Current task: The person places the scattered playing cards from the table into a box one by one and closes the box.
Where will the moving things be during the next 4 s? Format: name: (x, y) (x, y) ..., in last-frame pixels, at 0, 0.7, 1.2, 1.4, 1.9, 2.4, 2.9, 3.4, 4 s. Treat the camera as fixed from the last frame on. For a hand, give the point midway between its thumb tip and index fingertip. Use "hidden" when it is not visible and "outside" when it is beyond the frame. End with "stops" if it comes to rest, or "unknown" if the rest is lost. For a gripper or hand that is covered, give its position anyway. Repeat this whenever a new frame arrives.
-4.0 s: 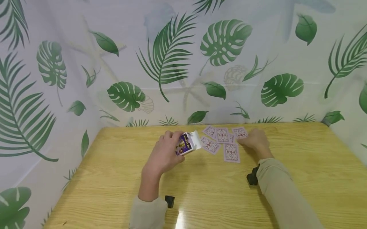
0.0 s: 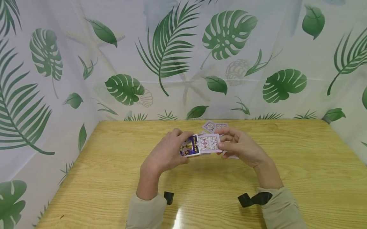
purple playing card box: (189, 146) (192, 147) (195, 146) (196, 145) (197, 145) (197, 146) (194, 145) stops
right hand: (220, 137) (217, 133) (212, 135) (211, 135) (211, 133) (211, 134) (218, 130) (225, 142) (230, 156)

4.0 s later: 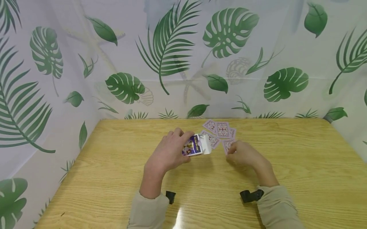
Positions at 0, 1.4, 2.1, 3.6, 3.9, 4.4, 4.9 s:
pink-backed playing card: (231, 148) (236, 151) (234, 148) (221, 146) (219, 145) (215, 145) (212, 145)
right hand: (230, 155) (243, 154) (242, 143) (229, 138) (227, 138) (224, 136) (220, 136)

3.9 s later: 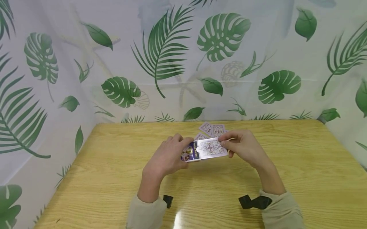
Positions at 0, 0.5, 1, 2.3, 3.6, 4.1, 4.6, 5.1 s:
right hand: (223, 140) (219, 138) (216, 138) (209, 139) (214, 136) (225, 138) (224, 140) (222, 132)

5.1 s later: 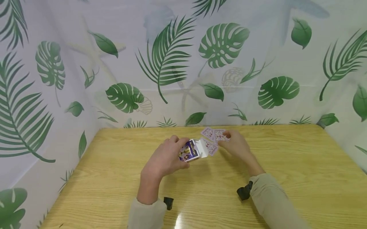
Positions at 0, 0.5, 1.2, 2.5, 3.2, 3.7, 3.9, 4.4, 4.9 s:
pink-backed playing card: (220, 136) (220, 136) (222, 135) (224, 134) (220, 141) (218, 142) (217, 143) (215, 146) (216, 147)
right hand: (224, 136) (224, 137) (227, 140) (234, 127) (228, 132) (227, 132) (226, 133) (224, 136) (223, 137)

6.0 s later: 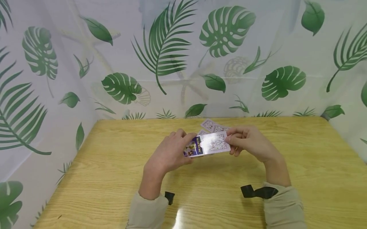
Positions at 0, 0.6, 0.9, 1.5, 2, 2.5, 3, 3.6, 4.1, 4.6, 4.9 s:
pink-backed playing card: (214, 142) (211, 144) (209, 145) (205, 146) (204, 147) hidden hidden hidden hidden hidden hidden
right hand: (227, 138) (224, 138) (221, 141) (218, 139) (214, 138) (210, 140) (209, 141) (210, 140) (226, 133) (224, 137) (225, 137)

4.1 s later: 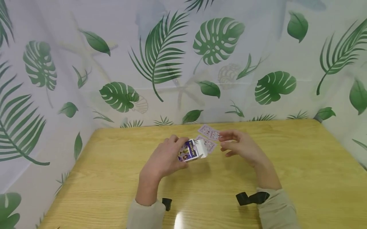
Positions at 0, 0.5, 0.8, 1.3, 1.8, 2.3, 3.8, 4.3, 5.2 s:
pink-backed playing card: (218, 135) (218, 135) (218, 135) (218, 137) (219, 136) (223, 139) (242, 133) (227, 131) (215, 150)
right hand: (222, 137) (221, 141) (221, 140) (227, 131) (228, 132) (229, 139) (242, 135) (235, 134) (230, 150)

